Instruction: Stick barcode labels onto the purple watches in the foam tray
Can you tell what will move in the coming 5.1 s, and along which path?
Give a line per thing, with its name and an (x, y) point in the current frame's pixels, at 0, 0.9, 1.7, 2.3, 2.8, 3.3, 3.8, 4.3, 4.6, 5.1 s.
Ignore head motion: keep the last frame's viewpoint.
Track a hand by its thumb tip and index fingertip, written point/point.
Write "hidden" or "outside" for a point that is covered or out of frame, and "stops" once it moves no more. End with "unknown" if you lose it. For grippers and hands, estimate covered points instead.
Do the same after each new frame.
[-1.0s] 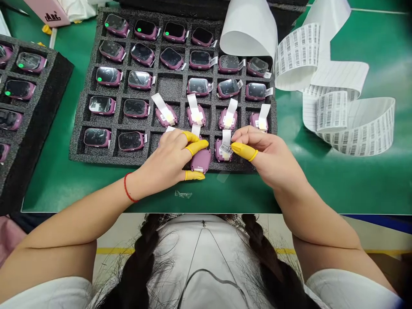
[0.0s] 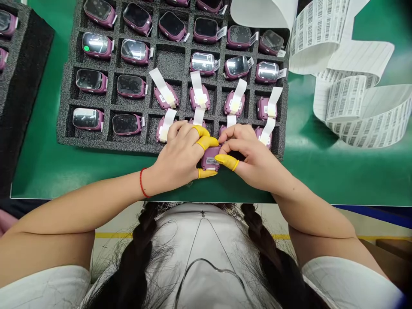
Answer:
purple watch: (210, 159) (210, 158) (212, 160) (212, 151) (169, 54) (169, 56) stops
purple watch: (203, 63) (203, 63) (203, 63) (203, 63) (203, 63) (208, 51) (213, 157) (215, 151) (216, 151) (217, 154)
left hand: (215, 168)/(213, 145) (215, 167)/(213, 143) (207, 167)/(213, 142) (218, 158)/(217, 145) (176, 43)/(180, 21) (203, 51)/(216, 38) (213, 156)/(218, 144) (212, 156)/(217, 154) (212, 156)/(218, 155) (213, 161)/(217, 157)
right hand: (217, 156)/(221, 162) (217, 156)/(220, 163) (207, 150)/(221, 149) (226, 137)/(228, 136) (232, 133)/(227, 130) (234, 129)/(229, 126) (224, 145)/(222, 150) (218, 160)/(215, 159) (222, 156)/(215, 159) (233, 143)/(243, 149)

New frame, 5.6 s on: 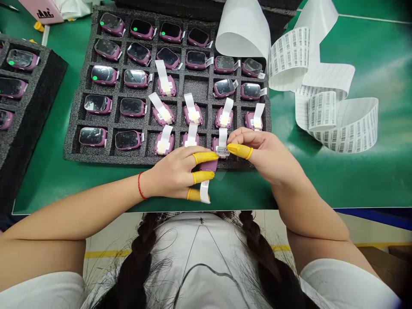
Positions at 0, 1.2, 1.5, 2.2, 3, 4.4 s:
purple watch: (207, 167) (208, 162) (207, 162) (208, 163) (207, 142) (195, 87)
purple watch: (224, 88) (224, 88) (224, 88) (224, 88) (224, 88) (210, 163)
small barcode label: (222, 151) (209, 163) (209, 163) hidden hidden hidden
left hand: (208, 196)/(213, 180) (212, 169)/(212, 151) (211, 168)/(213, 152) (211, 171)/(213, 149) (216, 146)/(217, 134) (210, 163)/(214, 154)
right hand: (224, 148)/(231, 153) (214, 160)/(218, 165) (215, 160)/(217, 165) (202, 159)/(213, 155) (241, 127)/(235, 140) (218, 156)/(215, 160)

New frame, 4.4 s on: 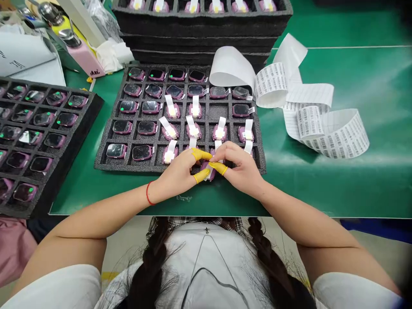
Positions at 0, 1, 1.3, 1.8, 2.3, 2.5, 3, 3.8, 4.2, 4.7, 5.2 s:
small barcode label: hidden hidden hidden hidden hidden (219, 156) (219, 157) (209, 173) (209, 173) (208, 172) hidden
left hand: (208, 169)/(212, 162) (208, 172)/(209, 169) (207, 171)/(210, 169) (206, 170)/(211, 170) (206, 170)/(210, 169) (205, 173)/(209, 178) (210, 187)/(210, 174) (215, 184)/(210, 162) (214, 185)/(210, 162) (214, 184)/(210, 162) (209, 187)/(211, 163)
right hand: (213, 163)/(211, 166) (210, 173)/(209, 171) (209, 173)/(209, 172) (213, 170)/(210, 172) (218, 166)/(219, 169) (222, 154)/(229, 158) (221, 153)/(227, 159) (213, 168)/(215, 173) (212, 169)/(215, 174) (212, 169)/(215, 174) (203, 169)/(214, 167)

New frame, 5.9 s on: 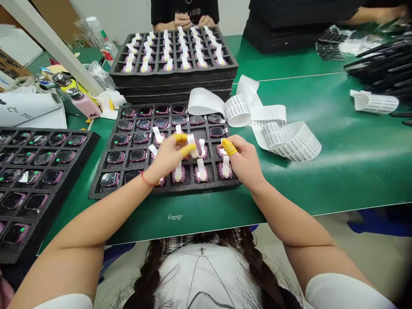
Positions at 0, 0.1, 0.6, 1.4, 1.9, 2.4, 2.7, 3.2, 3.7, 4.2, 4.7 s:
purple watch: (195, 148) (192, 131) (195, 133) (198, 135) stops
purple watch: (217, 131) (217, 131) (221, 128) (192, 181) (193, 184) (194, 187) (195, 184) (193, 184) stops
small barcode label: hidden hidden hidden hidden hidden hidden (203, 171) (201, 171) (199, 176) (195, 183) (195, 183)
left hand: (195, 146)/(193, 141) (192, 129)/(193, 127) (219, 135)/(223, 129) (193, 183)/(192, 175) (193, 184)/(195, 182) (192, 183)/(194, 183) (193, 187)/(194, 185) (192, 207)/(197, 197) (197, 190)/(194, 170) stops
right hand: (223, 144)/(219, 151) (223, 144)/(219, 150) (210, 156)/(214, 165) (197, 178)/(195, 182) (195, 186)/(194, 184) (197, 182)/(196, 186) (206, 170)/(210, 172) (203, 168)/(207, 174) (200, 172)/(204, 177) (198, 180)/(201, 185) (198, 180)/(201, 185)

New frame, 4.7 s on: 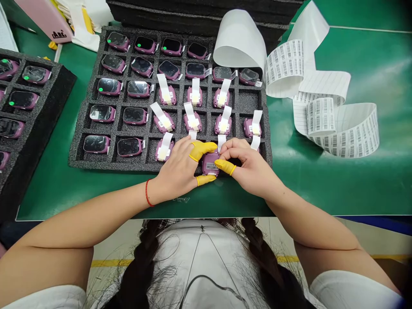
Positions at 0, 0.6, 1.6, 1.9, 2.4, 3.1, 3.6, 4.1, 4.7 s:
purple watch: (210, 164) (210, 164) (211, 167) (222, 118) (256, 84) (250, 99) stops
purple watch: (135, 115) (135, 115) (135, 115) (135, 115) (135, 115) (130, 110) (208, 169) (208, 162) (208, 164)
left hand: (214, 175)/(214, 149) (214, 174)/(215, 150) (214, 176)/(217, 154) (231, 125)/(230, 111) (259, 99)/(257, 89) (141, 109)/(144, 96) (204, 163)/(211, 159) (203, 165)/(208, 163) (205, 167)/(208, 167)
right hand: (216, 162)/(220, 169) (216, 163)/(220, 169) (210, 155)/(216, 163) (283, 122)/(261, 131) (248, 140)/(237, 145) (226, 147)/(224, 152) (211, 165)/(214, 164) (209, 182)/(208, 177) (211, 172)/(208, 171)

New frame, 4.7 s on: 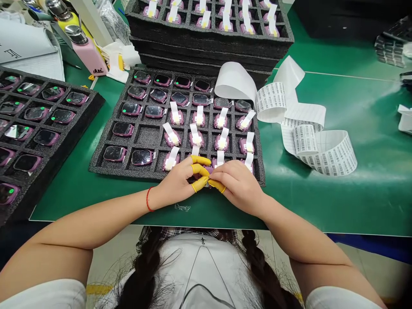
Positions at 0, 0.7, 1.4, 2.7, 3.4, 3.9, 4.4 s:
small barcode label: hidden hidden (218, 171) (209, 180) (209, 180) hidden hidden
left hand: (206, 177)/(208, 177) (205, 178)/(208, 179) (206, 188)/(213, 164) (211, 186)/(214, 164) (211, 186)/(214, 165) (207, 194)/(212, 164) (212, 187)/(217, 169)
right hand: (211, 181)/(209, 180) (218, 181)/(217, 183) (219, 168)/(224, 174) (214, 176)/(215, 182) (217, 171)/(217, 172) (208, 171)/(214, 174) (219, 164)/(219, 173)

